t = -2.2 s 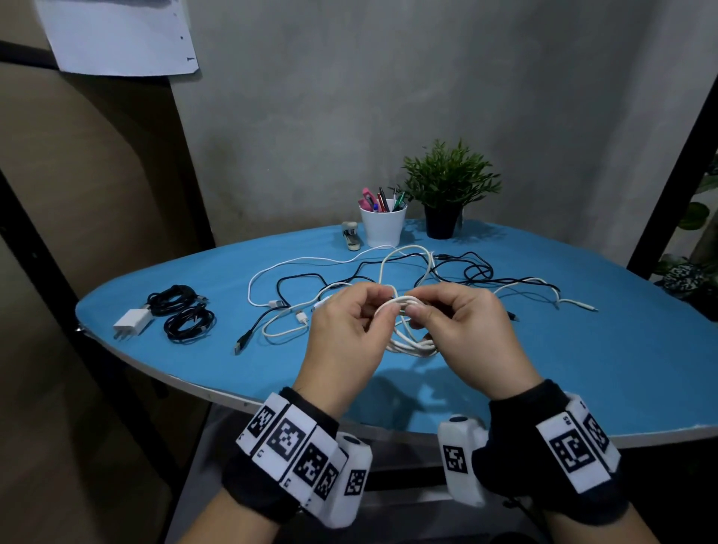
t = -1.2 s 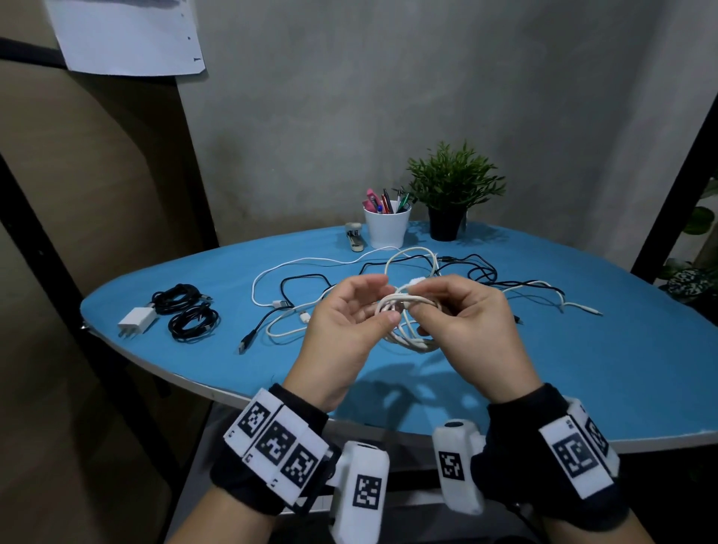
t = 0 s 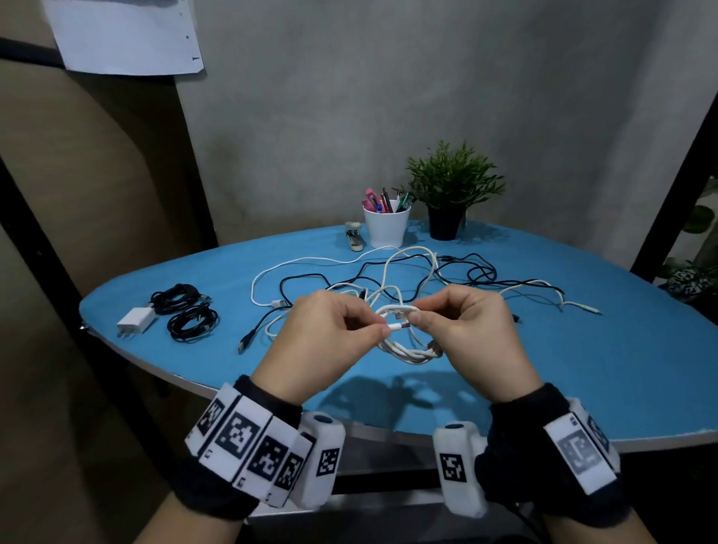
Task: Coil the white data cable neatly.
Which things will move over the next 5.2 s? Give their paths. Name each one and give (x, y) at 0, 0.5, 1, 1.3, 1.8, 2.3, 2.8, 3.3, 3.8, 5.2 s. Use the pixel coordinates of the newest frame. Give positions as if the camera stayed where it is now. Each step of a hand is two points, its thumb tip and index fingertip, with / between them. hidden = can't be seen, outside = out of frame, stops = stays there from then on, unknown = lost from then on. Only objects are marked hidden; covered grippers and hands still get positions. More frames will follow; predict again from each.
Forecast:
white data cable: (404, 333) (400, 339) (397, 341) (396, 343) (393, 339) (384, 349) (392, 346) (385, 338) (313, 335) (281, 326)
left hand: (390, 322)/(387, 328) (389, 315)/(379, 317) (381, 328)/(381, 317) (384, 328)/(381, 325) (370, 316)/(383, 307) (366, 311)/(365, 296) (384, 325)/(389, 294) (372, 326)/(384, 316) (291, 320)/(303, 315) (268, 312)/(270, 312)
right hand: (410, 312)/(413, 313) (399, 317)/(402, 315) (395, 321)/(398, 316) (393, 328)/(394, 322) (395, 325)/(394, 316) (387, 342)/(385, 337) (393, 330)/(394, 325) (393, 334)/(392, 303) (323, 326)/(320, 316) (298, 289)/(301, 280)

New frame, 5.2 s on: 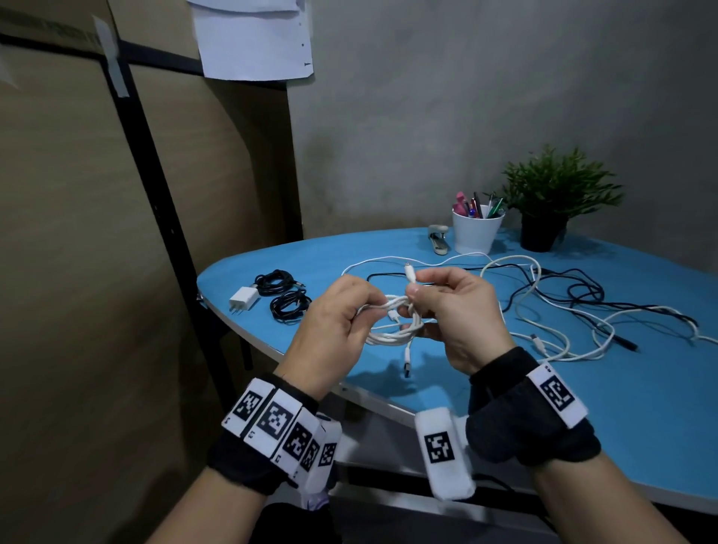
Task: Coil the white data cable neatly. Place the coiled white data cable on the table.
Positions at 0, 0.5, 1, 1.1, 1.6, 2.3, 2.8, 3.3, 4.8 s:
white data cable: (390, 320) (386, 316) (382, 324) (382, 322) (387, 316) (346, 320) (301, 311) (322, 317) (363, 302)
black data cable: (402, 276) (402, 276) (402, 276) (402, 276) (402, 276) (402, 276) (402, 276) (363, 302) (534, 275)
left hand: (381, 305)/(382, 305) (371, 290)/(376, 295) (368, 294)/(381, 299) (370, 295)/(383, 298) (371, 300)/(370, 291) (333, 312)/(330, 298) (284, 316)/(288, 311) (309, 329)/(317, 311) (473, 306)/(476, 312)
right hand: (407, 286)/(413, 278) (385, 303)/(383, 288) (391, 312)/(379, 316) (394, 307)/(384, 309) (391, 300)/(384, 300) (358, 304)/(354, 303) (358, 302)/(334, 310) (379, 298)/(382, 299) (578, 218)/(586, 214)

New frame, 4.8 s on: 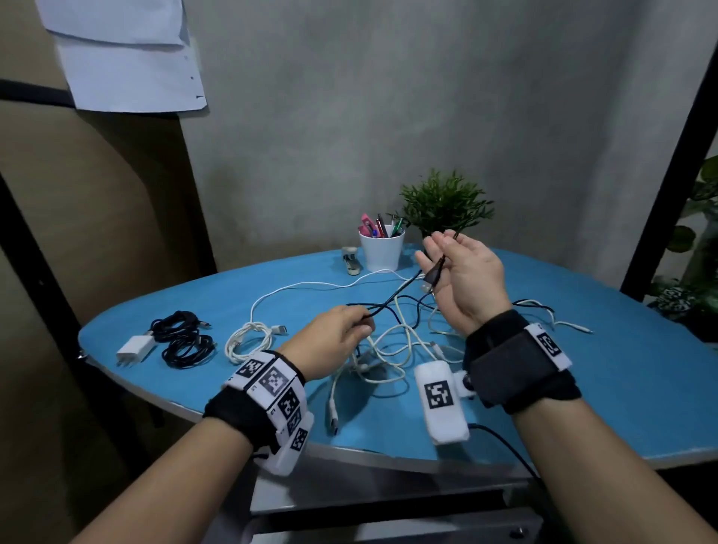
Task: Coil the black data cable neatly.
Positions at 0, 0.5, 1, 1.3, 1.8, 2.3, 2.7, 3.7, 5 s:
black data cable: (398, 294) (385, 261) (411, 295) (431, 297) (441, 289) (463, 283) (458, 281) (463, 268) (424, 280)
left hand: (368, 325)/(371, 330) (355, 245)/(360, 243) (401, 288)/(398, 309) (401, 298)/(397, 303) (391, 265)/(395, 271) (418, 320)/(422, 330) (404, 306)/(405, 313) (395, 298)/(395, 307) (393, 255)/(400, 245)
right hand: (439, 237)/(442, 234) (414, 270)/(405, 278) (428, 253)/(419, 275) (452, 256)/(439, 276) (450, 272)/(441, 301) (489, 234)/(475, 248) (474, 245)/(466, 258) (489, 219)/(477, 240) (423, 258)/(424, 293)

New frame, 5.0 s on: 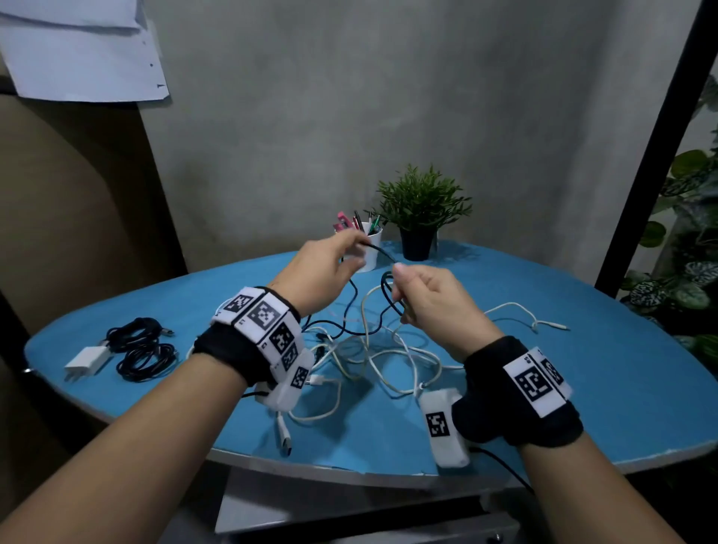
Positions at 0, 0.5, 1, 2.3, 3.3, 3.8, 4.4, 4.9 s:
black data cable: (390, 286) (427, 266) (408, 276) (437, 251) (458, 258) (443, 260) (378, 266) (355, 291)
left hand: (362, 257)/(370, 246) (364, 330)/(362, 340) (360, 284)/(363, 292) (375, 312)/(366, 308) (344, 277)/(336, 301) (364, 365)/(366, 367) (330, 272)/(331, 276) (315, 296)/(317, 304)
right hand: (392, 261)/(394, 298) (449, 221)/(430, 231) (391, 282)/(401, 297) (457, 226)/(445, 248) (478, 242)/(472, 261) (460, 221)/(450, 227) (369, 258)/(370, 279) (366, 262)/(365, 304)

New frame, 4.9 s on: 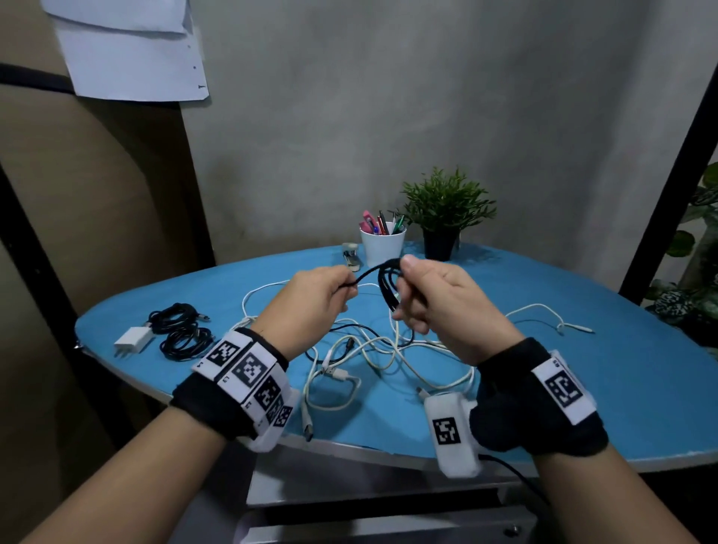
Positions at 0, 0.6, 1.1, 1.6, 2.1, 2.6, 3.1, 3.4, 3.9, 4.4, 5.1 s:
black data cable: (390, 283) (411, 251) (369, 271) (374, 283) (381, 265) (405, 268) (385, 275) (356, 305) (352, 321) (353, 331) (342, 320)
left hand: (351, 286)/(353, 294) (348, 316)/(346, 323) (330, 311)/(330, 312) (314, 325)/(321, 310) (314, 342)/(318, 336) (305, 333)/(332, 329) (322, 315)/(328, 320) (311, 276)/(309, 291) (323, 270)/(329, 284) (332, 281)/(333, 294) (312, 274)/(320, 285)
right hand: (403, 255)/(403, 294) (430, 210)/(405, 215) (344, 290)/(357, 300) (359, 283)/(368, 306) (381, 249)/(382, 274) (413, 223)/(403, 231) (366, 290)/(382, 303) (343, 297)/(343, 307) (351, 308)/(335, 297) (363, 317)/(350, 288) (355, 314)/(336, 306)

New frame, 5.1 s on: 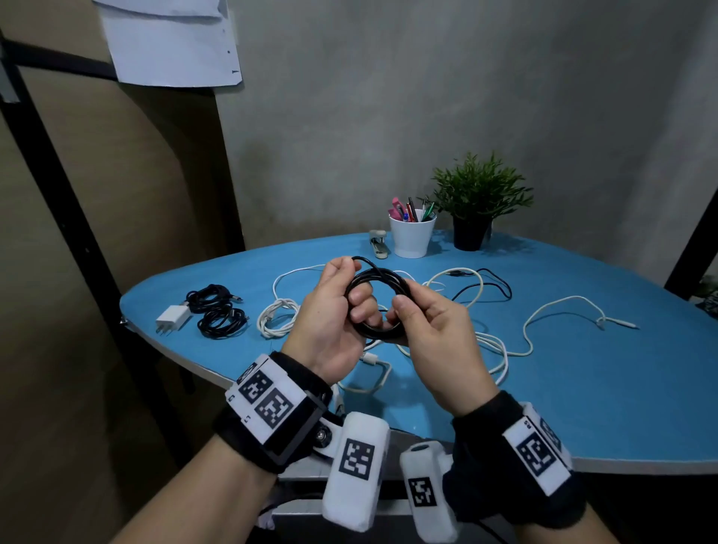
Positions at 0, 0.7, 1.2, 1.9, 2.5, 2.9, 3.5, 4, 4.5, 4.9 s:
black data cable: (379, 303) (380, 316) (372, 328) (394, 324) (398, 328) (388, 320) (394, 325) (386, 322) (400, 296) (401, 304)
left hand: (349, 256)/(358, 267) (383, 296)/(380, 309) (361, 291)/(365, 298) (402, 330)/(392, 335) (390, 358)/(396, 335) (360, 325)/(362, 310) (352, 291)/(364, 293) (341, 280)/(342, 277) (363, 295)/(386, 296) (374, 308)/(383, 310)
right hand: (392, 297)/(373, 289) (400, 299)/(385, 281) (387, 310)/(371, 296) (411, 288)/(396, 303) (418, 287)/(401, 293) (394, 310)/(390, 286) (401, 322)/(387, 305) (395, 324)/(388, 310) (411, 289)/(398, 275) (413, 297)/(405, 286)

